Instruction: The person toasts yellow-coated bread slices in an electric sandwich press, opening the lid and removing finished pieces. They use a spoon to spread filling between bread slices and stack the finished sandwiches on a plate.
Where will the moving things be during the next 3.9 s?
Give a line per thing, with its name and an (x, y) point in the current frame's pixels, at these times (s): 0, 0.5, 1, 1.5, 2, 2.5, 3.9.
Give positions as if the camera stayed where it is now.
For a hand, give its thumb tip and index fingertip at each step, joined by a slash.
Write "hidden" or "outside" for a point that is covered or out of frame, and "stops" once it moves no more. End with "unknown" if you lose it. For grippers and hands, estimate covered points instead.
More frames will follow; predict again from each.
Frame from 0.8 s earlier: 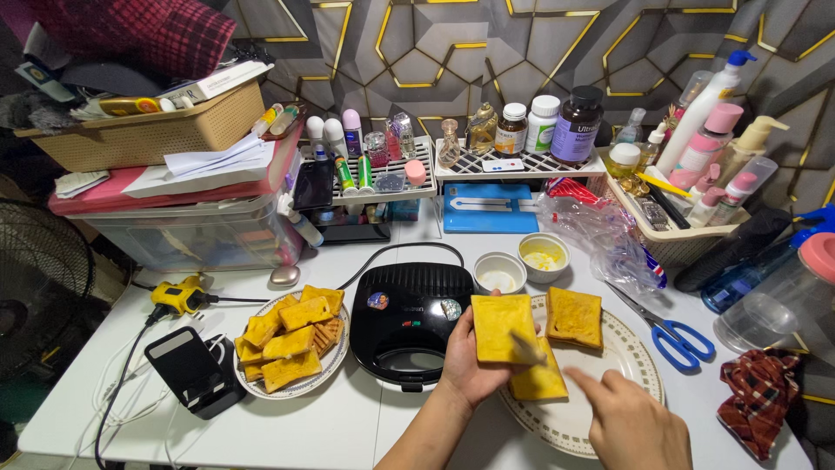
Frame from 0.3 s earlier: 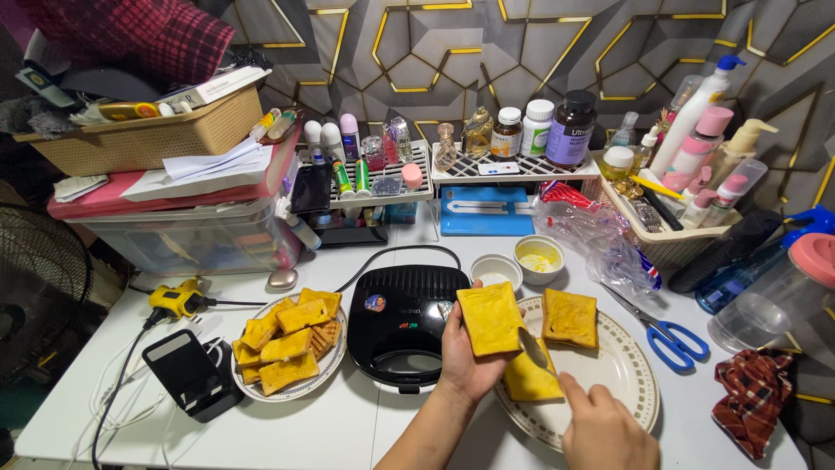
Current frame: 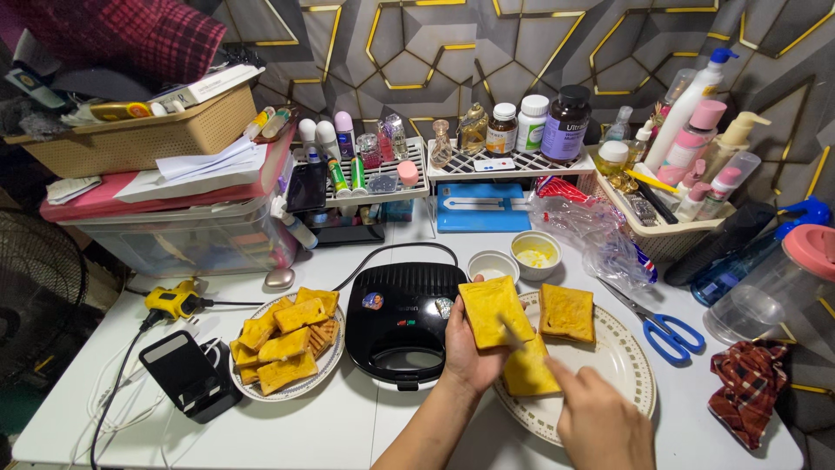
yellow-coated bread slice: (494, 312) (555, 353) (599, 394) stops
metal spoon: (539, 355) (593, 338) (635, 333) (605, 362) stops
left hand: (462, 294)/(484, 272) (529, 320)/(558, 320) (578, 357)/(590, 334) (545, 324)/(543, 322) (497, 332)/(511, 313) (434, 309)/(424, 265) (431, 295)/(412, 251)
right hand: (572, 403)/(548, 359) (622, 358)/(615, 341) (658, 358)/(650, 343) (630, 371)/(622, 364) (612, 358)/(611, 352) (452, 309)/(453, 261) (450, 296)/(453, 249)

